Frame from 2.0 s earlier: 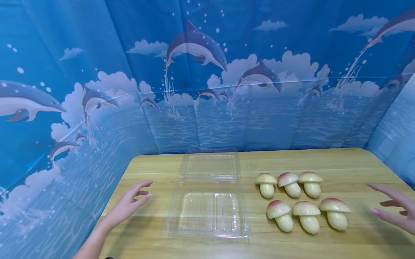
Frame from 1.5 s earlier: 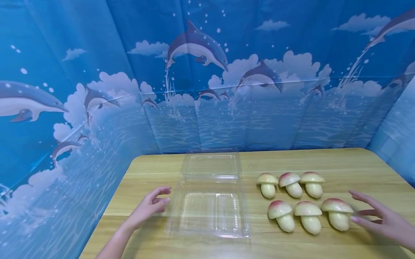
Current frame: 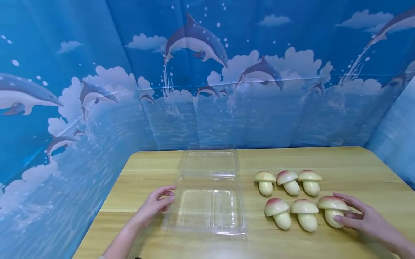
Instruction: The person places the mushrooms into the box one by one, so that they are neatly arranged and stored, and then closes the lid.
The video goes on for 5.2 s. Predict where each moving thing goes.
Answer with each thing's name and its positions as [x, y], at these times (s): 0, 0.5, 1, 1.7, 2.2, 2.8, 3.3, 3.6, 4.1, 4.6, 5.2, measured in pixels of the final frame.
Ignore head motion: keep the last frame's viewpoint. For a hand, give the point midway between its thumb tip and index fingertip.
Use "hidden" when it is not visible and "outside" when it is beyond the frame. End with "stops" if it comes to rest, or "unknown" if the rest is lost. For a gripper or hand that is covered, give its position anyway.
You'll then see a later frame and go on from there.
toy mushroom: [333, 210] [334, 210] [334, 211] [336, 210] [330, 205] [317, 198] [298, 193] [284, 193] [269, 193] [250, 193] [215, 197]
right hand: [337, 204] [342, 204] [343, 205] [345, 204] [339, 198] [326, 191] [306, 188] [292, 187] [276, 186] [257, 187] [222, 192]

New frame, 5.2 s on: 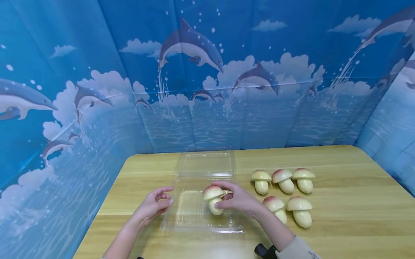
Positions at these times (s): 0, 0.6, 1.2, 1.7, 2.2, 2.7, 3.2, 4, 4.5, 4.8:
toy mushroom: [214, 199] [197, 203] [191, 200] [190, 197] [188, 196] stops
right hand: [220, 194] [203, 199] [197, 196] stops

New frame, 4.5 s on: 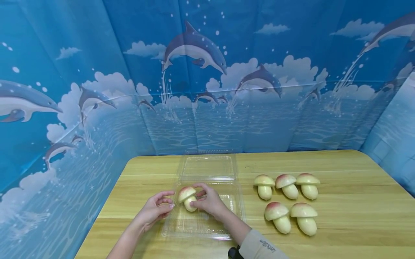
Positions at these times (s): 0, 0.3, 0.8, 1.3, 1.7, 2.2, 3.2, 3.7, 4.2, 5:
right hand: [198, 195] [198, 195] [202, 195] [212, 194] [219, 195] [233, 194] [275, 196] [296, 197] [313, 202] [324, 212]

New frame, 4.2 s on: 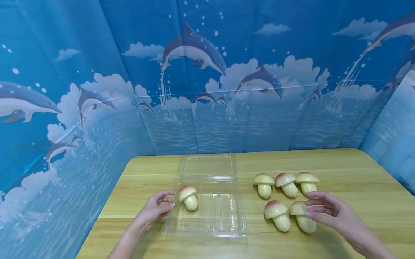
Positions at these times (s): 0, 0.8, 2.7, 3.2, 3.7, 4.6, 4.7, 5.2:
toy mushroom: [303, 216] [303, 216] [304, 215] [305, 214] [305, 211] [303, 205] [302, 204] [297, 200]
right hand: [313, 203] [324, 213] [315, 213] [317, 212] [316, 208] [315, 202] [314, 201] [307, 196]

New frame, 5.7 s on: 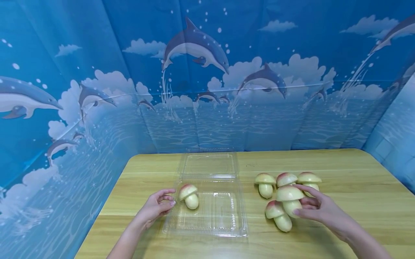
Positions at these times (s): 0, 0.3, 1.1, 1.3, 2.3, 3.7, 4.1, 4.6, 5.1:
toy mushroom: [290, 200] [285, 199] [266, 199] [261, 199] [231, 199] [208, 199] stops
right hand: [300, 196] [294, 195] [275, 194] [271, 195] [241, 196] [216, 198] stops

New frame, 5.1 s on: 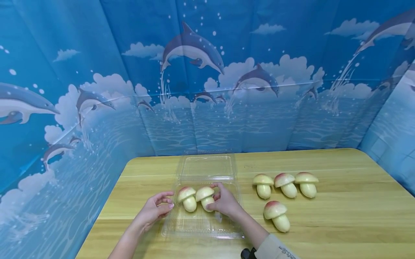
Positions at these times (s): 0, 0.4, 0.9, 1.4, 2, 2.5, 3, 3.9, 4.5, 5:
toy mushroom: [276, 216] [276, 216] [276, 216] [276, 216] [276, 216] [276, 216] [276, 216] [275, 214] [269, 213] [264, 210]
right hand: [214, 198] [214, 198] [216, 195] [221, 190] [242, 186] [282, 189] [295, 202] [286, 208] [280, 209] [274, 206]

